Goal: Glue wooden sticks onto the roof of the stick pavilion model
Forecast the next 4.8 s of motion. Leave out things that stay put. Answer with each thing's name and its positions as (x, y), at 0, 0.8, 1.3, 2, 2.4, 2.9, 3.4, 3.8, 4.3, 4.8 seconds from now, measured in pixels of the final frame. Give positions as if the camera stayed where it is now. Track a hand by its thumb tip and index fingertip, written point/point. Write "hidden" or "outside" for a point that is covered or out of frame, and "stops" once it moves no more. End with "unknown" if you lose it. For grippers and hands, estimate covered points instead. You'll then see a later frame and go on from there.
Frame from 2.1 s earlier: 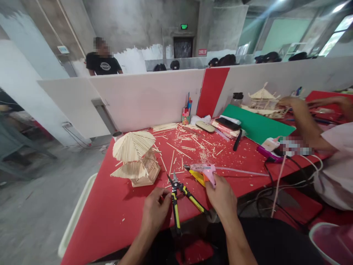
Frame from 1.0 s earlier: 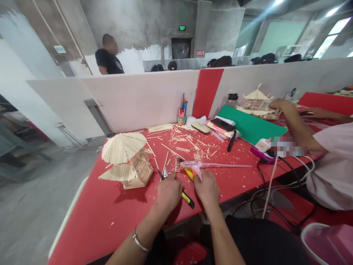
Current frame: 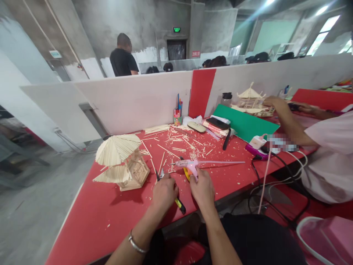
pink hot glue gun: (191, 166) (211, 167) (210, 170) (210, 170) (210, 170) (210, 170) (210, 170) (210, 170) (212, 169) (214, 156)
short wooden stick: (171, 173) (173, 192) (139, 192) (133, 193) (150, 187) (154, 186) (147, 188) (141, 189) (141, 188) (129, 193)
left hand: (174, 186)/(175, 189) (177, 189)/(174, 188) (136, 191)/(139, 195) (131, 194)/(135, 197) (148, 188)/(151, 194) (152, 187)/(155, 189) (146, 190)/(151, 192) (139, 190)/(144, 193) (140, 192)/(144, 195) (127, 194)/(131, 199)
right hand: (194, 175)/(196, 167) (214, 174)/(218, 169) (143, 192)/(140, 188) (137, 194)/(132, 193) (153, 188)/(149, 190) (158, 187)/(153, 181) (152, 190)/(147, 189) (146, 197)/(139, 190) (213, 175)/(219, 171) (202, 168)/(208, 169)

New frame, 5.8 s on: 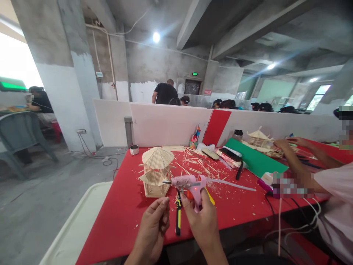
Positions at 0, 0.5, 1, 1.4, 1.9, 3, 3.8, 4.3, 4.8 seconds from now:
pink hot glue gun: (191, 185) (187, 189) (200, 185) (197, 187) (196, 185) (196, 185) (190, 180) stops
short wooden stick: (168, 198) (181, 221) (172, 208) (169, 203) (166, 199) stops
left hand: (169, 199)/(168, 204) (187, 219)/(183, 226) (173, 209)/(172, 213) (171, 205)/(168, 211) (166, 200)/(165, 204) (168, 201)/(166, 203) (165, 202)/(164, 204) stops
right hand: (182, 197)/(189, 197) (187, 200)/(192, 194) (200, 197)/(206, 189) (198, 197)/(203, 189) (196, 194)/(202, 188) (193, 193)/(199, 188) (190, 188)/(197, 181) stops

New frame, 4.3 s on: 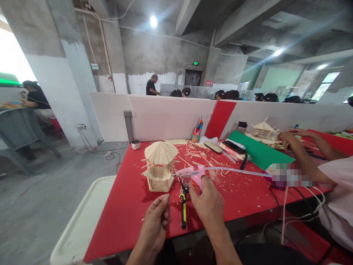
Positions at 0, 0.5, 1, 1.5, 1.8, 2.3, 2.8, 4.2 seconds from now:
short wooden stick: (168, 195) (169, 195) (169, 195) (169, 196) (169, 196) (169, 196) (170, 182) (169, 177)
left hand: (170, 198)/(168, 201) (171, 198)/(169, 201) (171, 198)/(169, 200) (172, 198)/(170, 201) (170, 199)/(169, 202) (171, 199)/(169, 201) (173, 183)/(170, 187) (166, 179)/(170, 180)

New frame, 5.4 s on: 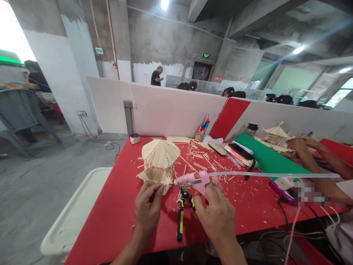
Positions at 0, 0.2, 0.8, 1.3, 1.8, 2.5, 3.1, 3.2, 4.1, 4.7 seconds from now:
pink hot glue gun: (196, 181) (196, 181) (197, 181) (199, 181) (198, 179) (223, 197) (230, 199) stops
short wooden stick: (165, 185) (165, 185) (165, 185) (166, 185) (165, 186) (174, 206) (186, 197) (189, 199) (186, 198) (200, 180)
left hand: (163, 186)/(166, 189) (163, 187)/(166, 189) (163, 187)/(165, 189) (163, 187)/(167, 189) (164, 188)/(167, 190) (170, 205)/(173, 213) (188, 198)/(186, 203) (191, 198)/(188, 204) (188, 196)/(187, 206) (203, 180)/(198, 183)
right hand: (202, 191)/(203, 185) (202, 191)/(202, 183) (202, 191)/(204, 185) (203, 191)/(204, 186) (197, 189)/(203, 183) (220, 206)/(226, 202) (222, 204)/(219, 200) (209, 207)/(205, 205) (196, 204)/(189, 203) (225, 175)/(222, 178)

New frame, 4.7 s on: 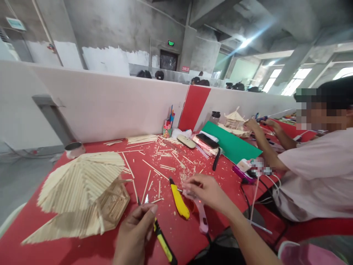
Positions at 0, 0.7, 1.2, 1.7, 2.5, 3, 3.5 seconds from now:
yellow and black snips: (155, 225) (155, 225) (155, 225) (155, 225) (148, 221) (153, 244) (141, 259)
short wooden stick: (156, 205) (159, 197) (162, 192) (151, 227) (104, 261) (122, 250) (125, 260)
small wooden stick piece: hidden (185, 159) (181, 162) (154, 224) hidden hidden hidden
right hand: (189, 184)/(186, 188) (184, 160)/(185, 158) (177, 160)/(178, 159) (157, 233)/(149, 224) outside/(158, 224) outside outside/(157, 253)

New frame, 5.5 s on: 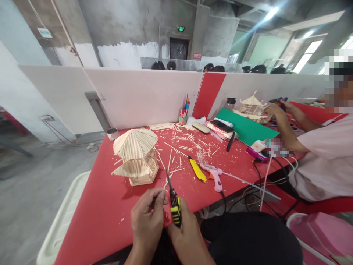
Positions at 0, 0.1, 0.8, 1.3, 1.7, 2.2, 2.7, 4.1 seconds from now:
yellow and black snips: (173, 197) (173, 195) (173, 185) stops
short wooden stick: (165, 187) (163, 187) (148, 183) (150, 180) (147, 184) (147, 179) (149, 176) (151, 174)
left hand: (165, 194)/(167, 193) (163, 192)/(164, 192) (147, 188)/(152, 186) (146, 187)/(153, 183) (146, 184)/(149, 186) (144, 180)/(145, 179) (144, 177)/(146, 183) (147, 175)/(146, 185)

